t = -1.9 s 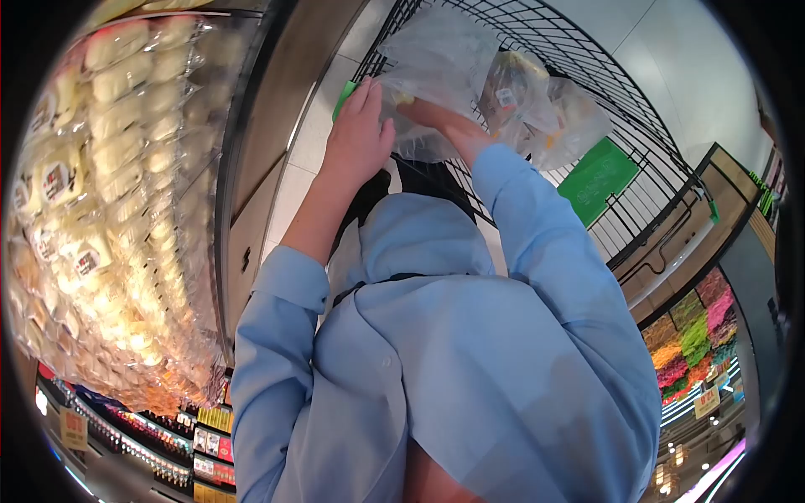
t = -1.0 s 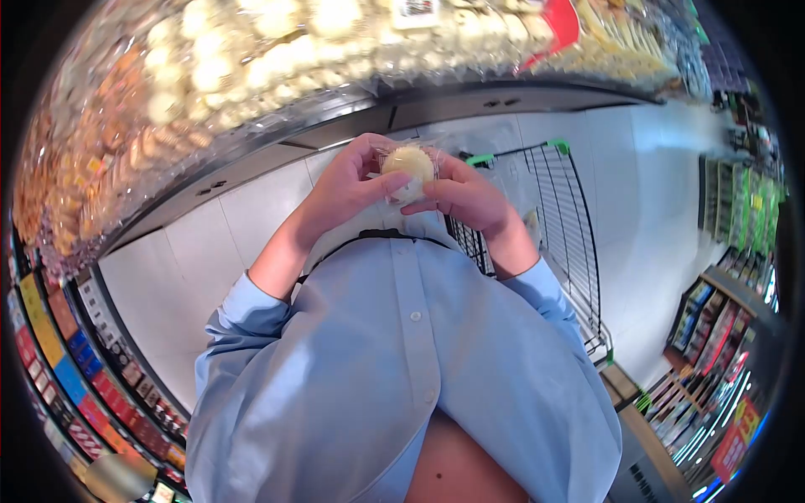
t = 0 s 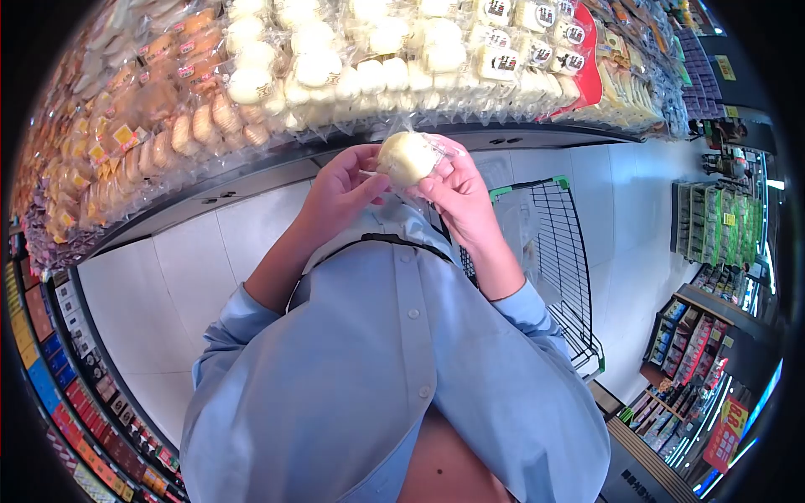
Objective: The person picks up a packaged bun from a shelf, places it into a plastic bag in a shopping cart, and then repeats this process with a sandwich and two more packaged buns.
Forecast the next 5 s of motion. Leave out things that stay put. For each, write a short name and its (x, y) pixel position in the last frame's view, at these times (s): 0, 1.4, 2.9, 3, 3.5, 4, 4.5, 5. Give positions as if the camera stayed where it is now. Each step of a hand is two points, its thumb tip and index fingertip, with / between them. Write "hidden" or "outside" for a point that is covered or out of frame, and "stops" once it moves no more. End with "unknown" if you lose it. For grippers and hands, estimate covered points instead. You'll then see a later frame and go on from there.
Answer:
round white wrapped bun: (407, 158) (384, 50) stops
black and green shopping cart: (547, 264) (547, 264) (547, 264) (547, 264) (547, 264) (543, 273) (551, 285) (570, 279)
left hand: (386, 180)/(385, 150) (398, 71)/(408, 28) (323, 79)/(323, 32) (329, 78)/(329, 30) (326, 122)/(321, 88) (342, 216)/(340, 182) (448, 221)/(450, 189) (518, 252)/(525, 229)
right hand: (425, 177)/(429, 137) (433, 86)/(433, 56) (391, 91)/(382, 55) (390, 91)/(382, 55) (415, 147)/(408, 149) (474, 193)/(486, 179) (496, 240)/(500, 238) (521, 239)/(516, 237)

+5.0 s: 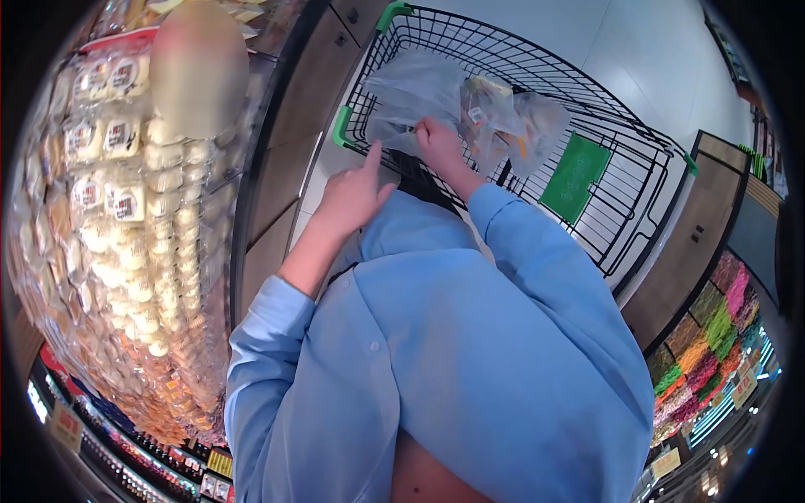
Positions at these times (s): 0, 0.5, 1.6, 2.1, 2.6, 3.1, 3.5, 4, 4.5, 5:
square wrapped bun with label: hidden hidden (402, 132) (386, 149) (242, 238) (203, 250) (161, 195) (130, 136) (135, 132) (114, 155)
translucent plastic bag: (413, 101) (417, 101) (410, 99) (413, 133) stops
left hand: (387, 191)/(376, 149) (419, 178)/(405, 166) (382, 159)/(372, 144) (344, 185)/(331, 148) (211, 271)/(210, 239) (187, 293)/(189, 264) (153, 233)/(129, 220) (118, 174)/(88, 172) (136, 185)/(88, 187) (124, 170)/(86, 158)
right hand: (420, 127)/(418, 127) (411, 145)/(408, 142) (403, 130)/(409, 120) (402, 141)/(404, 124) (260, 251)/(244, 213) (201, 256)/(198, 239) (161, 202)/(147, 177) (134, 131)/(133, 103) (132, 129)/(130, 111) (133, 126)/(126, 96)

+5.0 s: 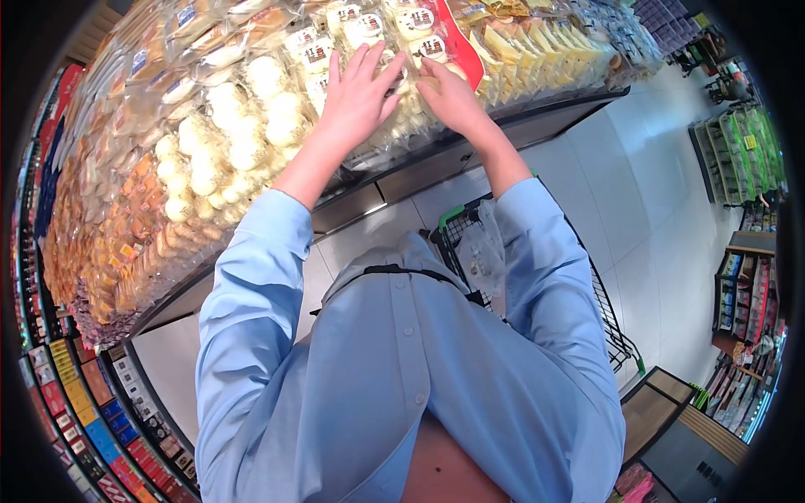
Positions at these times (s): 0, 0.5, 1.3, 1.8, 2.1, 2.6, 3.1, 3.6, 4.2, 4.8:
square wrapped bun with label: hidden hidden hidden hidden hidden hidden (474, 268) (492, 251) (501, 262) (390, 252)
translucent plastic bag: (483, 251) (483, 251) (501, 238) (496, 247) (505, 249) (506, 250) (500, 249) (500, 236) (480, 239) (483, 238)
left hand: (392, 93)/(403, 54) (430, 112)/(454, 89) (487, 277)/(489, 266) (505, 287)/(514, 274) (486, 272)/(494, 253) (479, 270)/(485, 254) (464, 258)/(465, 248) (453, 241)/(454, 231) (442, 241)/(443, 228) (348, 239)/(369, 230)
right hand: (418, 83)/(426, 61) (521, 212)/(511, 211) (464, 266)/(466, 264) (476, 279)/(478, 276) (474, 268)/(475, 265) (486, 261)/(485, 259) (473, 271)/(479, 265) (491, 259)/(496, 250) (505, 264)/(501, 257) (405, 261)/(394, 225)

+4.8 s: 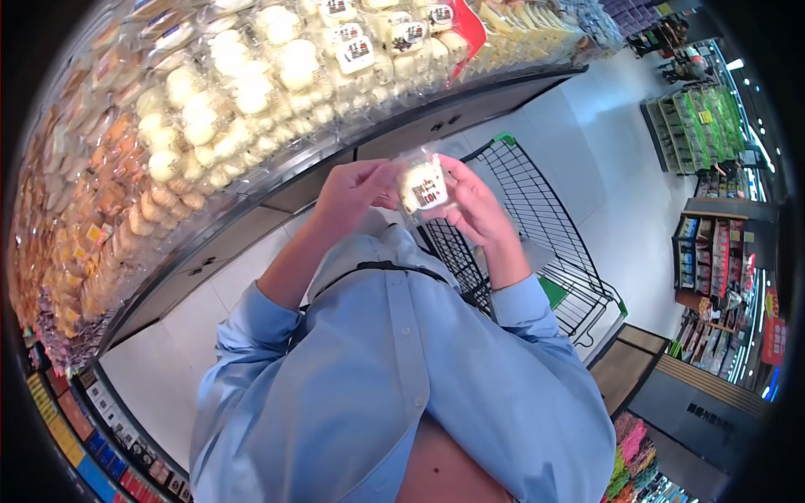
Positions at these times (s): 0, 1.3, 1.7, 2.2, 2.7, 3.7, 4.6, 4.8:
square wrapped bun with label: (424, 186) (451, 24) (451, 26) (443, 24) stops
black and green shopping cart: (528, 245) (528, 245) (528, 245) (528, 245) (530, 252) (546, 251) (536, 227) (536, 227)
left hand: (392, 168)/(402, 165) (450, 38)/(459, 8) (458, 36)/(472, 10) (491, 94)/(518, 74) (351, 218)/(345, 207) (375, 264)/(367, 254) (376, 344)/(368, 342) (377, 337)/(367, 331)
right hand: (457, 183)/(431, 157) (474, 36)/(480, 24) (482, 105)/(477, 99) (468, 188)/(469, 180) (476, 270)/(483, 262) (487, 263)/(491, 265) (499, 254)/(503, 250) (500, 254)/(502, 254)

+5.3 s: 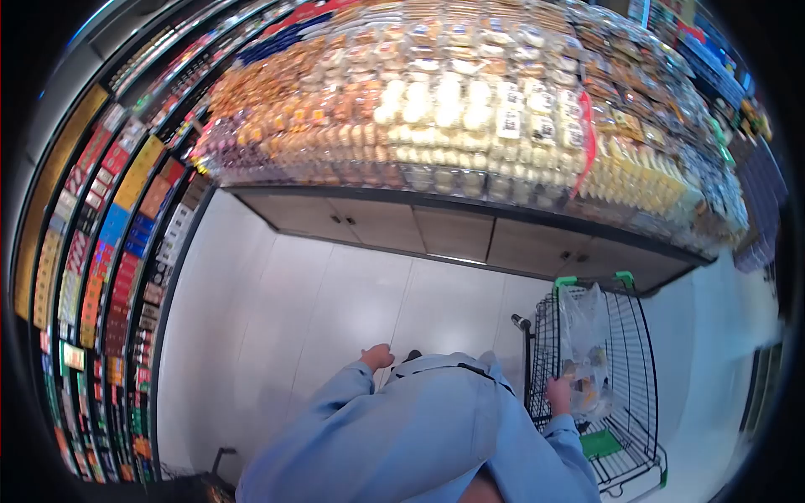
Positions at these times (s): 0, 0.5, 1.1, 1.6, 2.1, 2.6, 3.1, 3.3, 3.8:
black and green shopping cart: (594, 377) (607, 395) (605, 407) (611, 399) (616, 374) (618, 353) (616, 359) (615, 362) (590, 369)
left hand: (391, 357)/(387, 351) (411, 346)/(409, 337) (414, 341)/(410, 329) (410, 340)/(407, 329) (452, 312)/(450, 304) (478, 279)/(477, 273) (461, 299)/(459, 291) (450, 318)/(447, 310) (400, 340)/(395, 335)
right hand: (550, 378)/(552, 385) (548, 376)/(551, 380) (542, 382)/(543, 384) (545, 381)/(545, 383) (549, 378)/(549, 379) (556, 363)/(558, 367) (551, 360)/(553, 365) (546, 361)/(550, 365) (532, 367)/(537, 372)

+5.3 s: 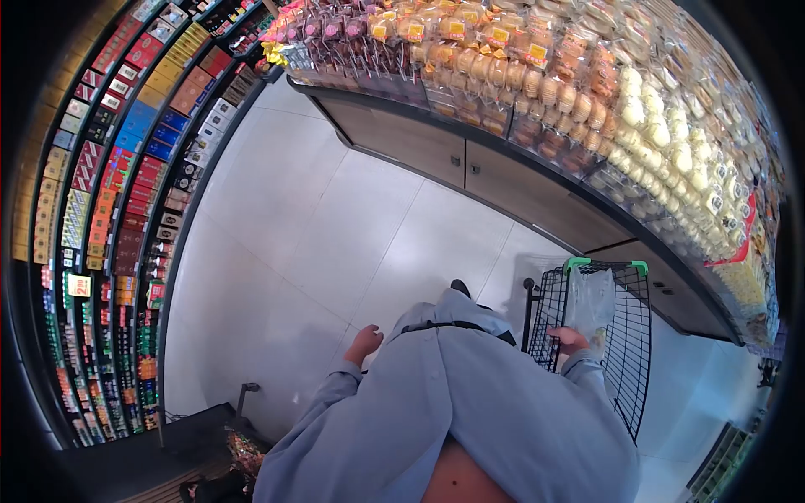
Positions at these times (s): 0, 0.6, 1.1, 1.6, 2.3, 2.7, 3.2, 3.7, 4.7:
black and green shopping cart: (597, 346) (567, 311) (531, 310) (485, 265) (444, 199) (441, 218) (414, 209) stops
orange wrapped cake packet: hidden hidden hidden hidden hidden outside outside outside (338, 27)
left hand: (382, 333)/(377, 327) (344, 304)/(341, 302) (288, 286)/(288, 286) (287, 242)/(289, 241) (303, 154)/(305, 153) (319, 114)/(326, 112) outside outside (312, 13)/(309, 9)
right hand: (547, 330)/(544, 332) (514, 308)/(515, 313) (491, 271)/(499, 284) (439, 244)/(447, 251) (390, 193)/(402, 199) (405, 201)/(416, 203) (376, 129)/(390, 132) (342, 126)/(357, 127) (323, 49)/(339, 51)

